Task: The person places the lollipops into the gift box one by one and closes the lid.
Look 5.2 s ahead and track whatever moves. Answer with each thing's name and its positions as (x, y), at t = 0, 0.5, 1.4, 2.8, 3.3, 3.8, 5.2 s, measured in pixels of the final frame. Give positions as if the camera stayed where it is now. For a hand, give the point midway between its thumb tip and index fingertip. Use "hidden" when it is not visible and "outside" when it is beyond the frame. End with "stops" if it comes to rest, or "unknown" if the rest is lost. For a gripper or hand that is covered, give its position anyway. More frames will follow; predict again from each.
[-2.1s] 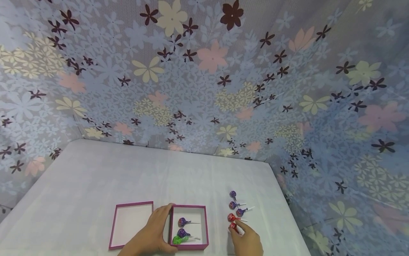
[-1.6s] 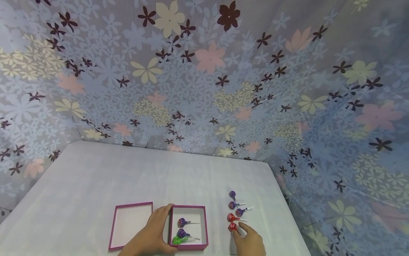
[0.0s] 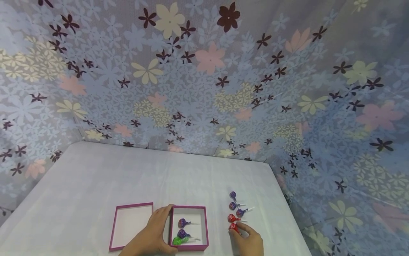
red lollipop: (235, 228) (235, 228) (230, 223) (213, 213) (205, 214) (197, 214) (187, 217)
right hand: (238, 226) (238, 228) (232, 220) (215, 212) (206, 211) (198, 213) (189, 216)

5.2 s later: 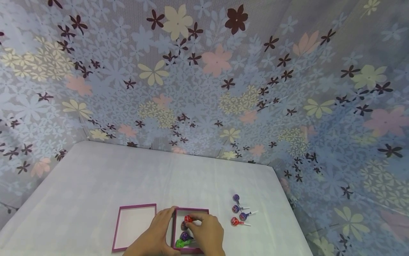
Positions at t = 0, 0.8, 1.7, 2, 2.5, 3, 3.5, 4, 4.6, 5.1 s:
right hand: (192, 218) (192, 217) (191, 219) (191, 220) (190, 219) (195, 215) (208, 213) (218, 211) (234, 211) (236, 212)

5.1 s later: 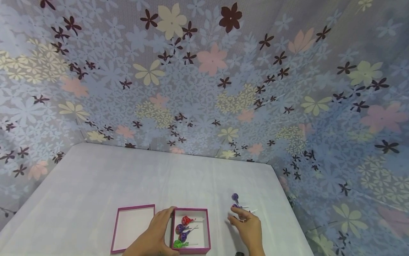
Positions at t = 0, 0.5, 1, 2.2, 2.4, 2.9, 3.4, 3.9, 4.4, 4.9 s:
red lollipop: hidden hidden (235, 220) (235, 220) (235, 220) (235, 220) (234, 218) (226, 218) (220, 215) (214, 214)
right hand: (235, 211) (236, 212) (239, 217) (238, 219) (238, 219) (237, 219) (236, 218) (226, 216) (221, 214) (215, 213)

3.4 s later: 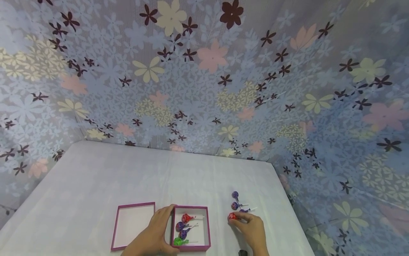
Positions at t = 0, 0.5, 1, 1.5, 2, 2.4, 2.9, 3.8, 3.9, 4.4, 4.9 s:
red lollipop: (235, 216) (226, 216) (220, 214) (214, 213) (210, 213) (200, 216) (190, 221) (188, 227) stops
right hand: (236, 216) (227, 215) (221, 213) (215, 211) (211, 211) (202, 215) (192, 220) (191, 229) stops

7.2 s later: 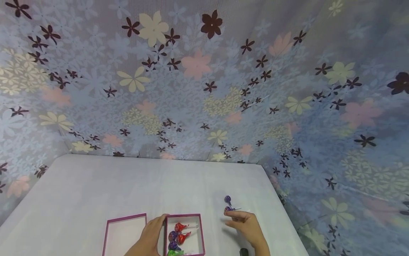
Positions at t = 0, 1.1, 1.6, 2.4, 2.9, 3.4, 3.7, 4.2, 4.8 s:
purple lollipop: (236, 216) (236, 216) (236, 216) (236, 216) (237, 216) (236, 216) (233, 215) (228, 216) (217, 216)
right hand: (231, 215) (236, 216) (239, 214) (239, 213) (239, 214) (239, 214) (236, 213) (230, 214) (220, 213)

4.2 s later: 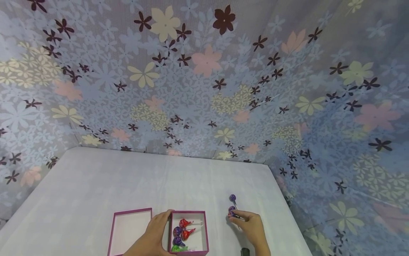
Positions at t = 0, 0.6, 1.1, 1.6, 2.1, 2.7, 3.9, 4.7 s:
purple lollipop: (234, 215) (223, 214) (215, 215) (209, 217) (194, 226) (185, 232) (184, 238) (187, 241)
right hand: (235, 213) (225, 212) (217, 213) (210, 216) (197, 226) (188, 232) (187, 238) (195, 227)

